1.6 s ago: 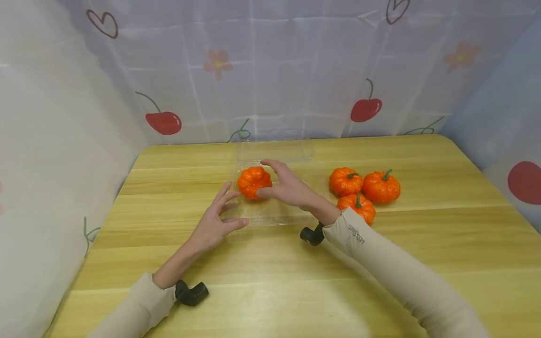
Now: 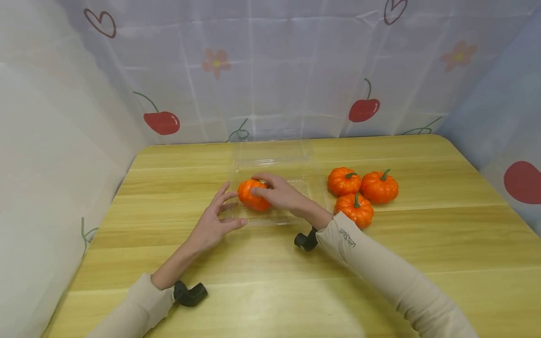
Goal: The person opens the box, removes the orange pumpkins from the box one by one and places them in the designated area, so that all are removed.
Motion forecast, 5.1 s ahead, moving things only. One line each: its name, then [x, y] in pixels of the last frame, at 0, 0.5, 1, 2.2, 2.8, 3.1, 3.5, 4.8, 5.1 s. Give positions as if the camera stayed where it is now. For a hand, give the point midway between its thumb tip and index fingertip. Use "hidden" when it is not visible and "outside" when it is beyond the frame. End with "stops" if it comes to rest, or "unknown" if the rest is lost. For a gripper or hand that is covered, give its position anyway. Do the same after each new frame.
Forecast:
small orange pumpkin: [254, 195] [258, 192] [275, 192] [321, 197] [355, 205] [368, 207] [388, 209] [392, 217] [392, 216]
right hand: [253, 184] [256, 184] [272, 189] [321, 200] [354, 208] [365, 211] [384, 211] [390, 219] [394, 215]

